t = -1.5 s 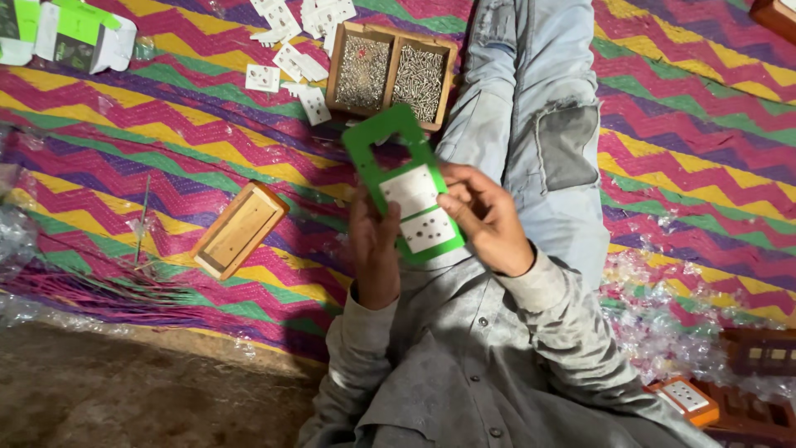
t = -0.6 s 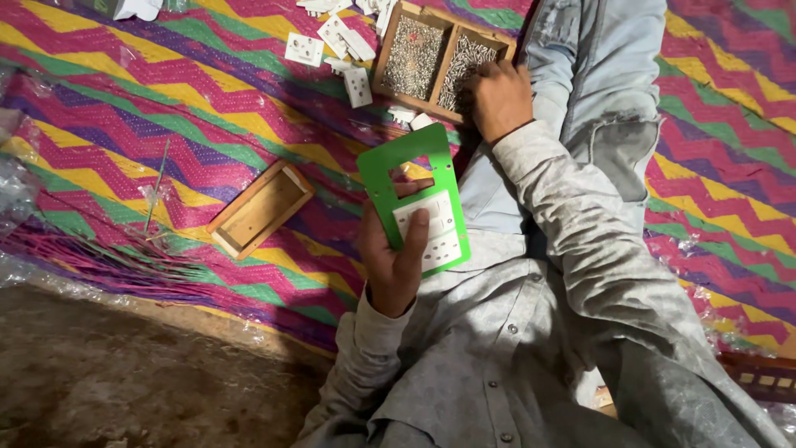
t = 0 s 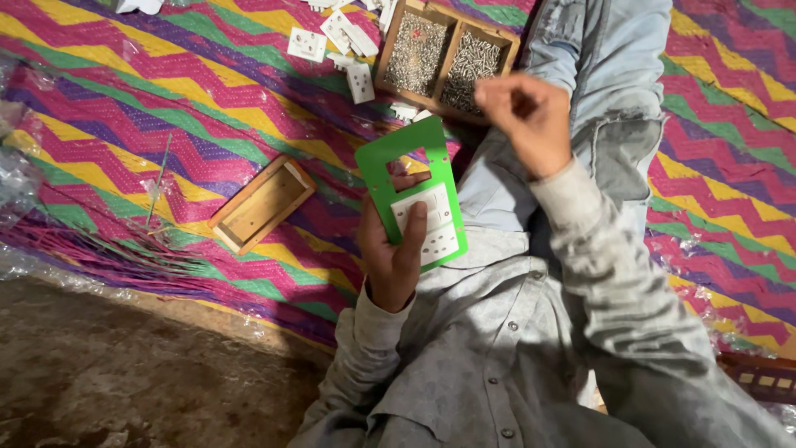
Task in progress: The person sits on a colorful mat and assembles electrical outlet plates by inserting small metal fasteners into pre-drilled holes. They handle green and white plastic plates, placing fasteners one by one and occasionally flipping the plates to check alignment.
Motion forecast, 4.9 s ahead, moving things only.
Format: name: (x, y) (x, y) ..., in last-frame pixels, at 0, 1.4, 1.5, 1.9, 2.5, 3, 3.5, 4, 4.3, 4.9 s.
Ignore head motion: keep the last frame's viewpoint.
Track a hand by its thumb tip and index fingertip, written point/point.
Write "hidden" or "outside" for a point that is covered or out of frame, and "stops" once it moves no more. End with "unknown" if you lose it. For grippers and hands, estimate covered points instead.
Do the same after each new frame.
green outlet plate: (412, 197) (512, 228) (504, 224) (498, 214) (565, 230) (575, 264) (529, 241) (355, 175) (365, 179) (394, 181)
left hand: (420, 205)/(409, 181) (527, 250)/(512, 223) (513, 238)/(496, 210) (514, 234)/(453, 191) (590, 290)/(580, 223) (543, 290)/(566, 244) (499, 272)/(490, 226) (339, 224)/(379, 184) (350, 230)/(392, 186) (373, 229)/(420, 188)
right hand: (480, 99)/(478, 90) (544, 239)/(567, 215) (536, 231)/(549, 210) (550, 233)/(540, 221) (624, 227)/(604, 218) (617, 238)/(594, 235) (616, 160)/(589, 192) (416, 89)/(405, 78) (413, 91)/(412, 90) (444, 78)/(446, 67)

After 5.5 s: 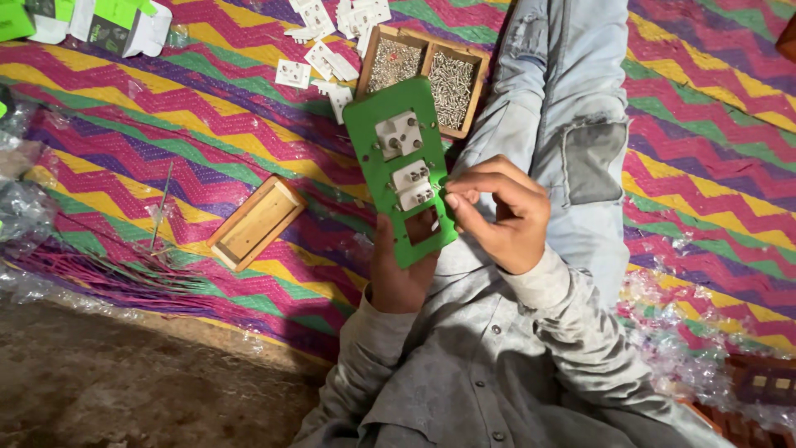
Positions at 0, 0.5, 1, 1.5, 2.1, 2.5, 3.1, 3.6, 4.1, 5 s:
green outlet plate: (400, 172) (434, 175) (434, 171) (436, 168) (460, 174) (490, 171) (512, 176) (487, 227) (381, 191) (300, 194)
left hand: (378, 215)/(420, 188) (409, 219)/(451, 190) (405, 214)/(462, 188) (407, 212)/(462, 186) (425, 215)/(473, 188) (496, 238)/(452, 176) (455, 215)/(440, 176) (480, 250)/(474, 209) (392, 200)/(380, 190) (327, 206)/(304, 190)
right hand: (449, 195)/(453, 182) (480, 202)/(490, 187) (465, 223)/(491, 190) (466, 229)/(483, 204) (471, 214)/(495, 192) (524, 213)/(519, 176) (550, 167)/(518, 154) (516, 187)/(498, 209) (434, 120)/(435, 125) (321, 112)/(309, 100)

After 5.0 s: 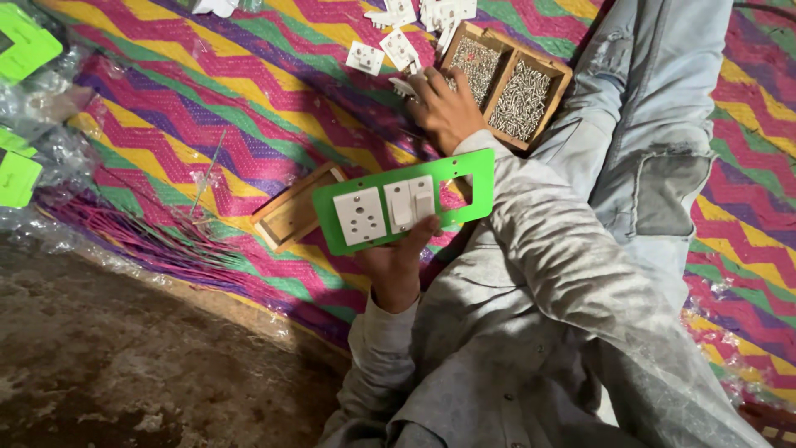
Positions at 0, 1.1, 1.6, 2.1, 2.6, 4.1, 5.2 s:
green outlet plate: (404, 202) (504, 228) (485, 217) (462, 211) (467, 214) (482, 230) (497, 233)
white socket module: (405, 88) (529, 213) (504, 214) (481, 216) (486, 220) (515, 235) (525, 237)
small metal screw: hidden hidden hidden hidden hidden (549, 121) (616, 227)
left hand: (432, 219)/(409, 198) (532, 238)/(497, 212) (514, 234)/(472, 206) (480, 226)/(445, 198) (470, 228)/(452, 205) (516, 246)/(496, 233) (533, 252)/(511, 233)
right hand: (418, 111)/(408, 96) (566, 221)/(589, 202) (608, 182)/(620, 168) (540, 116)/(538, 113) (526, 107)/(530, 107) (538, 122)/(552, 131) (632, 220)/(635, 219)

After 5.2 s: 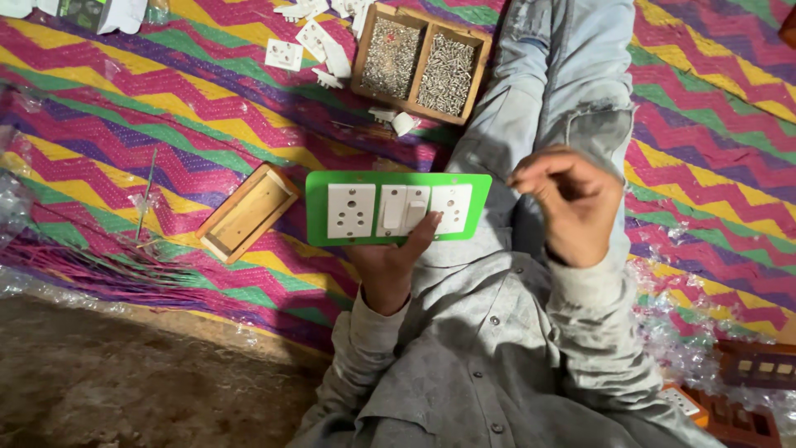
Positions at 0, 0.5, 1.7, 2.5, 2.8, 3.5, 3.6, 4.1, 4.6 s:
green outlet plate: (398, 208) (426, 219) (444, 227) (480, 186) (495, 209) (353, 191) (355, 193) (369, 196) (416, 203)
white socket module: (450, 208) (487, 218) (492, 220) (528, 188) (536, 206) (331, 156) (334, 158) (358, 160) (410, 166)
small metal screw: (511, 184) (496, 207) hidden hidden hidden hidden hidden hidden hidden
left hand: (435, 221)/(412, 206) (471, 230)/(441, 208) (481, 238)/(464, 217) (515, 278)/(503, 236) (519, 243)/(546, 180) (311, 196)/(352, 149) (312, 194)/(358, 152) (329, 191)/(374, 153) (380, 193)/(426, 176)
right hand: (525, 174)/(526, 173) (505, 198)/(507, 201) (500, 204)/(525, 181) (568, 180)/(557, 182) (570, 191)/(559, 193) (393, 70)/(378, 54) (373, 80)/(367, 67) (367, 60)/(364, 59) (468, 156)/(467, 142)

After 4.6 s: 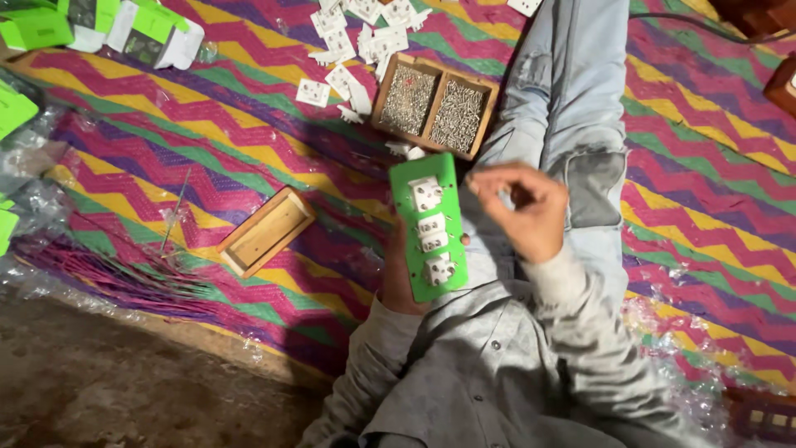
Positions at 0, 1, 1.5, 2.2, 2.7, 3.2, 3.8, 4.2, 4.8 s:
green outlet plate: (429, 228) (495, 247) (499, 246) (505, 245) (492, 244) (496, 243) (497, 243) (493, 242) (472, 235)
white socket module: (425, 194) (500, 213) (503, 211) (509, 212) (497, 211) (503, 210) (503, 210) (498, 210) (471, 202)
left hand: (397, 217)/(440, 204) (462, 230)/(506, 225) (465, 227)/(511, 224) (461, 226)/(513, 225) (456, 227)/(512, 225) (455, 227)/(508, 223) (457, 224)/(510, 219) (460, 227)/(504, 216) (453, 219)/(450, 195)
right hand: (479, 187)/(479, 174) (536, 224)/(544, 211) (544, 219)/(549, 206) (535, 234)/(547, 211) (535, 236)/(535, 220) (538, 235)/(547, 221) (531, 236)/(537, 214) (529, 234)/(540, 222) (491, 244)/(489, 215)

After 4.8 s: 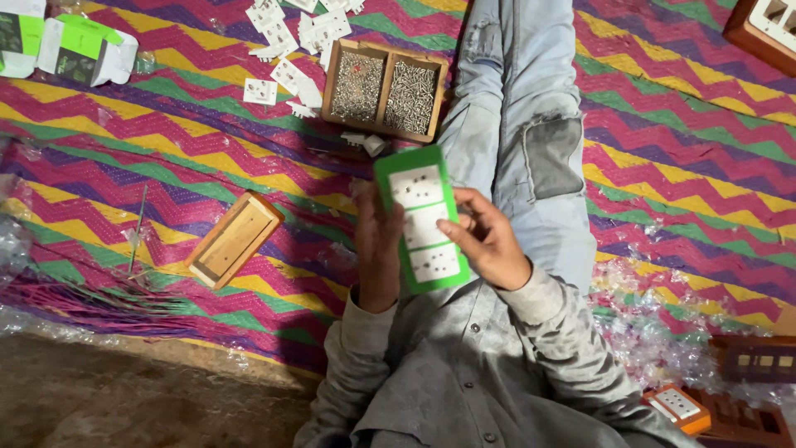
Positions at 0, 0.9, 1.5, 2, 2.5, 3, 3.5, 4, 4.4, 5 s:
green outlet plate: (422, 220) (367, 234) (367, 234) (395, 235) (404, 229) (405, 221) (454, 228) (437, 242) (280, 191) (274, 180)
white socket module: (415, 187) (361, 209) (364, 210) (393, 209) (405, 209) (391, 193) (423, 203) (391, 238) (320, 221) (315, 216)
small metal screw: hidden hidden (405, 145) (418, 209) hidden hidden hidden hidden hidden hidden
left hand: (398, 207)/(395, 183) (352, 216)/(355, 207) (357, 215)/(361, 209) (387, 217)/(385, 205) (400, 219)/(389, 191) (391, 209)/(345, 183) (444, 246)/(429, 193) (424, 276)/(389, 221) (296, 232)/(303, 194) (255, 226)/(311, 179)
right hand: (441, 227)/(437, 197) (389, 112)/(388, 109) (413, 152)/(418, 145) (423, 214)/(427, 200) (424, 208)/(443, 188) (443, 219)/(438, 214) (485, 214)/(478, 209) (466, 173)/(461, 202) (343, 104)/(331, 93) (329, 84)/(331, 81)

